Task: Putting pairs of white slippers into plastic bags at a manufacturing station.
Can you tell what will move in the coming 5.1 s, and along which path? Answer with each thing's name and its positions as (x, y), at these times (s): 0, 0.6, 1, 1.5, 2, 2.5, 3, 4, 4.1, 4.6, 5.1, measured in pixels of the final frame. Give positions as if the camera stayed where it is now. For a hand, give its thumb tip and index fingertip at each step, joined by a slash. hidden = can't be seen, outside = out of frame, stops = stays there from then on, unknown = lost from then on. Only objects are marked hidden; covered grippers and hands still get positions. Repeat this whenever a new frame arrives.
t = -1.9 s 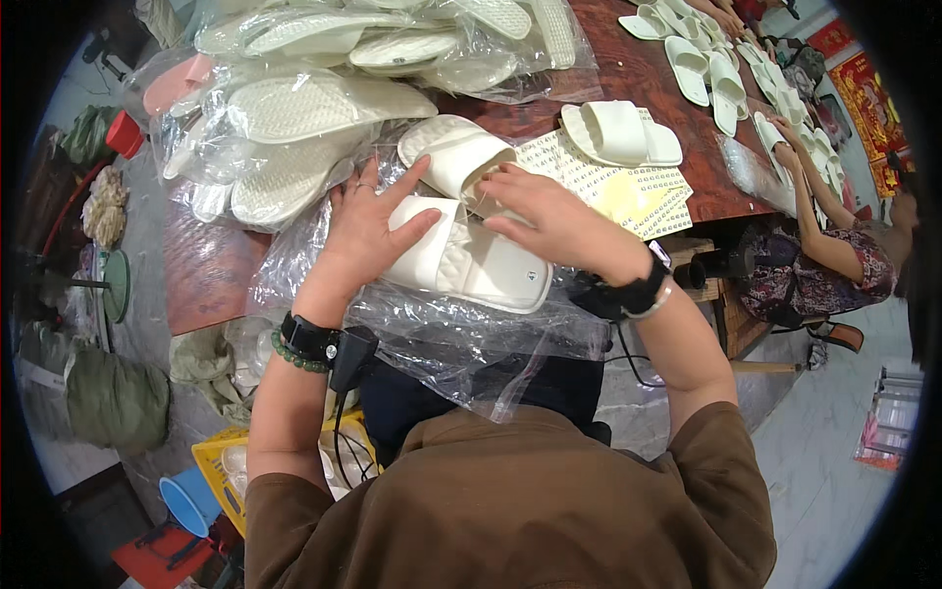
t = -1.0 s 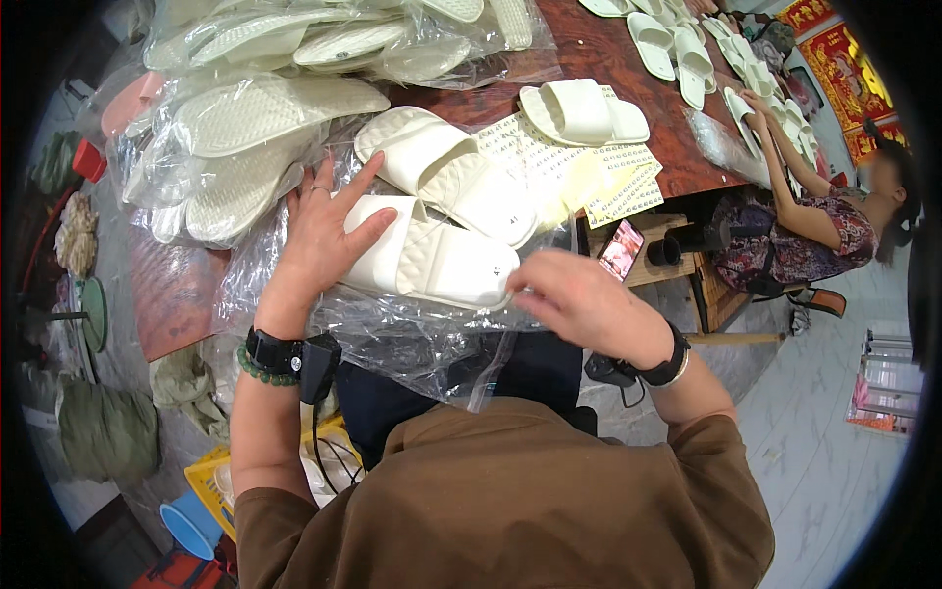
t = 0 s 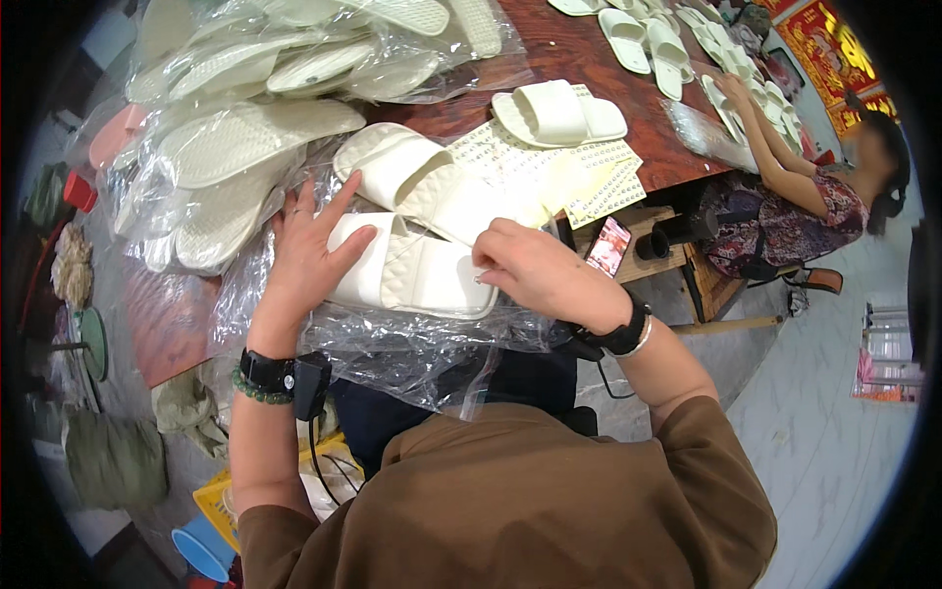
pair of white slippers: (419, 230) (419, 230) (419, 230) (419, 230) (419, 230) (419, 230) (419, 230) (419, 230) (419, 230) (419, 230) (398, 212)
right hand: (487, 279)/(488, 266) (492, 276)/(489, 273) (487, 276)/(488, 274) (482, 279)/(484, 273) (492, 280)/(492, 270) (483, 205)/(486, 199) (449, 242)/(452, 233) (421, 267)/(419, 255) (413, 273)/(412, 247) (411, 247)/(412, 206) (412, 221)/(392, 192)

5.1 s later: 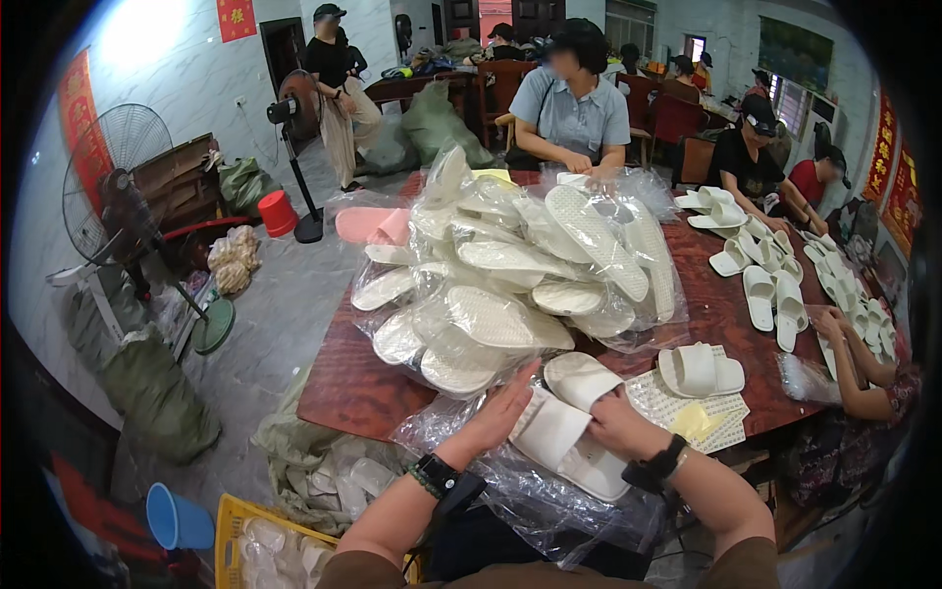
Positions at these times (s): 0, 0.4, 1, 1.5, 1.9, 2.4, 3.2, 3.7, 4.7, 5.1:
pair of white slippers: (577, 415) (708, 410) (786, 283) (776, 315) stops
pair of white slippers: (618, 247) (618, 247) (618, 247) (618, 247) (618, 247) (663, 239) (578, 433) (587, 440) (587, 440) (578, 433)
clear plastic bag: (623, 255) (623, 255) (623, 255) (623, 255) (623, 255) (669, 231) (587, 437) (599, 445) stops
left hand: (531, 395)/(533, 362) (529, 410)/(533, 374) (532, 432)/(532, 387) (540, 431)/(537, 386) (551, 426)/(547, 386) (558, 421)/(552, 382) (533, 407)/(527, 378) (519, 400)/(517, 396) (512, 392)/(512, 397) (506, 389)/(508, 398)
right hand: (581, 425)/(574, 400) (729, 404)/(722, 387) (800, 274)/(811, 286) (721, 315)/(725, 313) (635, 352)/(643, 292) (731, 192)/(714, 194) (680, 437)/(672, 436) (683, 487)/(686, 478) (675, 514)/(662, 490) (585, 465)/(589, 417)

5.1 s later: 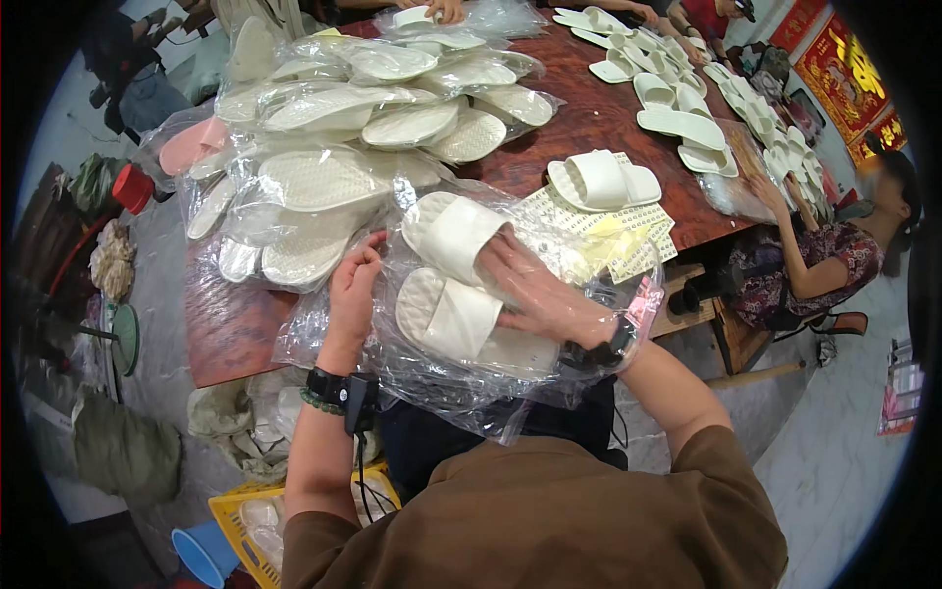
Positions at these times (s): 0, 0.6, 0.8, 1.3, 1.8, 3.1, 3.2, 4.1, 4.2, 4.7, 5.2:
pair of white slippers: (474, 283) (592, 296) (696, 282) (509, 302) (460, 272) (477, 272) stops
clear plastic bag: (500, 287) (486, 292) (493, 282) (406, 311) (458, 347) stops
left hand: (374, 258)/(381, 266) (387, 265)/(372, 271) (381, 274)/(368, 271) (376, 277)/(369, 265) (413, 271)/(418, 230) (464, 278)/(440, 217) (459, 274)/(444, 215) (459, 275)/(476, 225) unknown
right hand: (496, 317)/(480, 260) (602, 313)/(579, 283) (709, 294)/(702, 263) (553, 333)/(523, 289) (461, 265)/(456, 248) (493, 339)/(491, 328) (515, 297)/(515, 285) (516, 255)/(517, 249) (522, 256)/(523, 252) (559, 282)/(558, 276) (554, 281)/(552, 269)

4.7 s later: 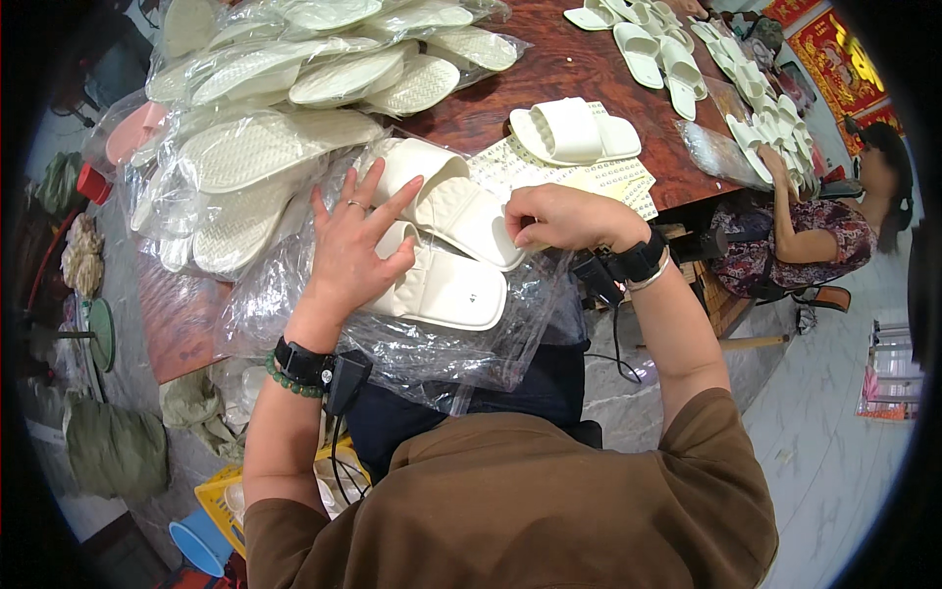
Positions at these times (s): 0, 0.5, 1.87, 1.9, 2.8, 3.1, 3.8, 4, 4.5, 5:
right hand: (521, 244)/(521, 238) (516, 244)/(513, 230) (425, 244)/(422, 208) (425, 242)/(421, 209) (438, 238)/(429, 217) (440, 235)/(424, 216) stops

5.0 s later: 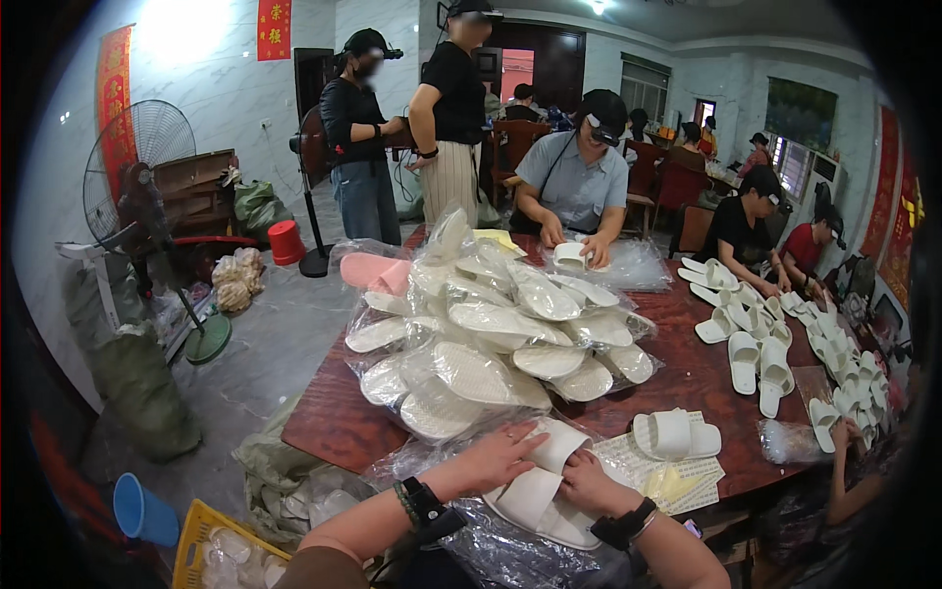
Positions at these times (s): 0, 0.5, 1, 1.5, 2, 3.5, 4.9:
pair of white slippers: (548, 479) (549, 478) (634, 486) (754, 345) (740, 355) stops
pair of white slippers: (571, 311) (571, 311) (571, 311) (571, 311) (571, 311) (570, 484) (545, 499)
clear plastic bag: (575, 311) (575, 311) (575, 311) (575, 311) (575, 311) (562, 489) (547, 507)
left hand: (529, 466)/(546, 434) (522, 465)/(534, 429) (515, 484)/(528, 436) (513, 495)/(527, 443) (520, 490)/(531, 439) (491, 424)/(513, 410) (486, 446)/(514, 414)
right hand: (553, 486)/(548, 472) (559, 489)/(552, 474) (649, 494)/(639, 475) (770, 338)/(771, 336) (663, 348)/(664, 327) (564, 406)/(553, 406) (591, 559)/(580, 544)

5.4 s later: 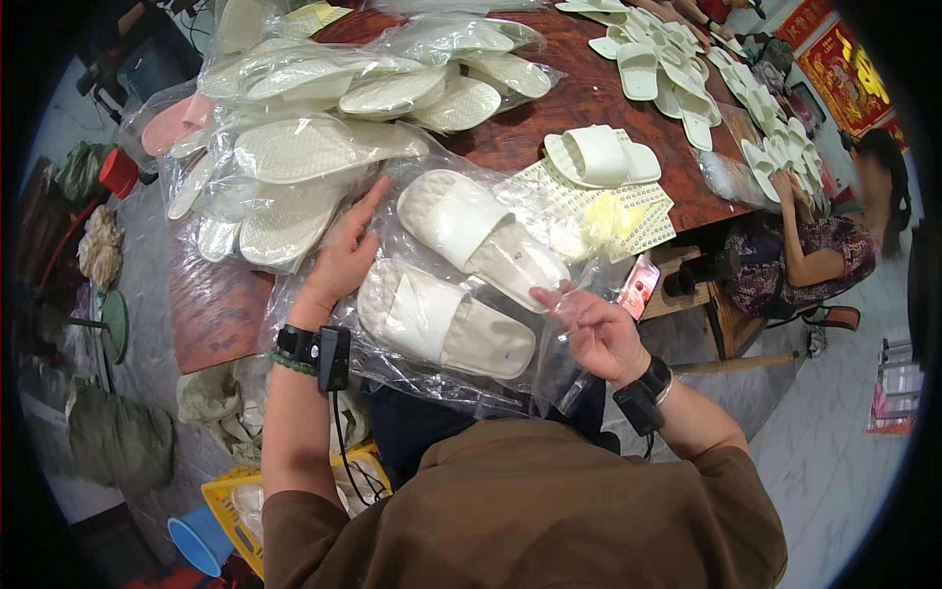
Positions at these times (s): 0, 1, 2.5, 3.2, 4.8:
pair of white slippers: (464, 277) (463, 271) (706, 252) (464, 248) (463, 252)
clear plastic bag: (478, 287) (478, 283) (481, 269) (452, 289) (452, 289)
left hand: (371, 237)/(384, 181) (371, 239)/(384, 180) (447, 279)/(425, 201) (335, 212)/(353, 180) (432, 264)/(421, 200)
right hand: (581, 314)/(562, 284) (491, 310)/(479, 264) (713, 278)/(700, 246) (477, 265)/(463, 241) unknown

